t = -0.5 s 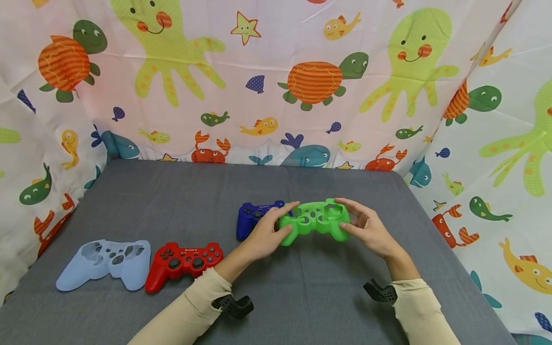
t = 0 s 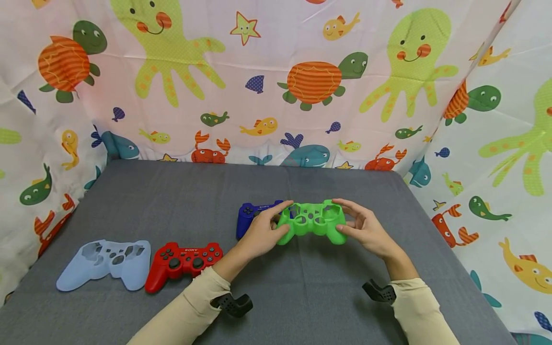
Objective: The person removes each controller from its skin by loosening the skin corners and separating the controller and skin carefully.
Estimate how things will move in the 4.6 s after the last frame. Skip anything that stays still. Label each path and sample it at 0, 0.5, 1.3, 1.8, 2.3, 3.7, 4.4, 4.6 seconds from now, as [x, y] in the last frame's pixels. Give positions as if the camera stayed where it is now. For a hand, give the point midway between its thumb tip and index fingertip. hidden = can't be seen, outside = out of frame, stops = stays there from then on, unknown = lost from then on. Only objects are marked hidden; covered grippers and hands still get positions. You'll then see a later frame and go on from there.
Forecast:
green controller skin: [311, 219] [311, 219] [318, 216] [327, 223] [334, 227] [374, 244] [389, 251] [395, 252]
left hand: [294, 211] [295, 212] [300, 212] [309, 221] [317, 225] [357, 242] [373, 249] [378, 251]
right hand: [336, 214] [336, 213] [341, 212] [348, 218] [355, 221] [390, 235] [404, 241] [407, 241]

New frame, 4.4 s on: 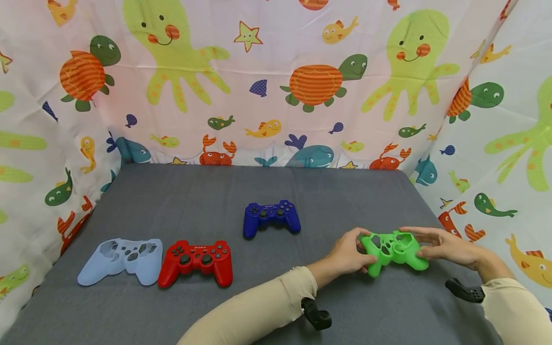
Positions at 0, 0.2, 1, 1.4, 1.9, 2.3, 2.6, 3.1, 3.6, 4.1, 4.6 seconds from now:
green controller skin: [392, 248] [398, 249] [408, 251] stops
left hand: [376, 246] [382, 248] [390, 251] [388, 252] [386, 252] [386, 252] [385, 252] [384, 251] [379, 250] [361, 243] [347, 238]
right hand: [408, 239] [411, 239] [421, 240] [420, 242] [418, 244] [418, 245] [418, 245] [419, 242] [423, 235] [412, 227] [388, 226]

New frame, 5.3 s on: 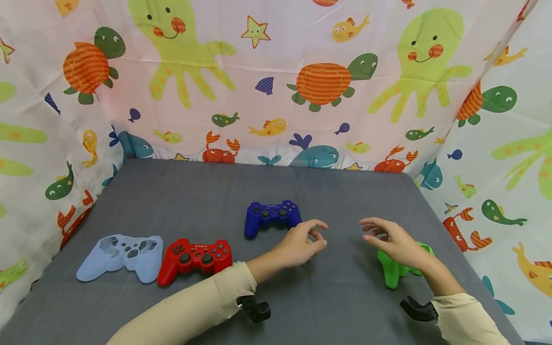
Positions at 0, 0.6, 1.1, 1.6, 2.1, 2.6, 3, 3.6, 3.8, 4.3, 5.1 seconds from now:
dark blue game controller: [273, 214] [273, 214] [273, 214] [273, 214] [273, 214] [272, 214] [272, 213] [273, 213] [273, 214] [276, 212] [285, 213]
left hand: [330, 234] [309, 228] [289, 221] [271, 211] [258, 206] [257, 210] [257, 212] [256, 213] [256, 212] [259, 210] [267, 212]
right hand: [361, 230] [334, 224] [321, 220] [315, 214] [300, 210] [296, 211] [294, 212] [293, 212] [293, 212] [297, 211] [307, 213]

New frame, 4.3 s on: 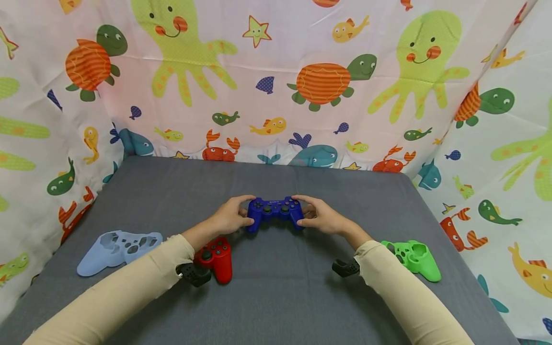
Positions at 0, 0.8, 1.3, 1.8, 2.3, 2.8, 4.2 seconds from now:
dark blue game controller: [275, 210] [284, 211] [292, 213] [300, 217] [309, 224] [318, 226] [336, 238]
left hand: [258, 208] [266, 210] [274, 212] [283, 215] [291, 222] [299, 225] [316, 238]
right hand: [296, 209] [306, 211] [314, 215] [323, 218] [331, 225] [339, 228] [357, 239]

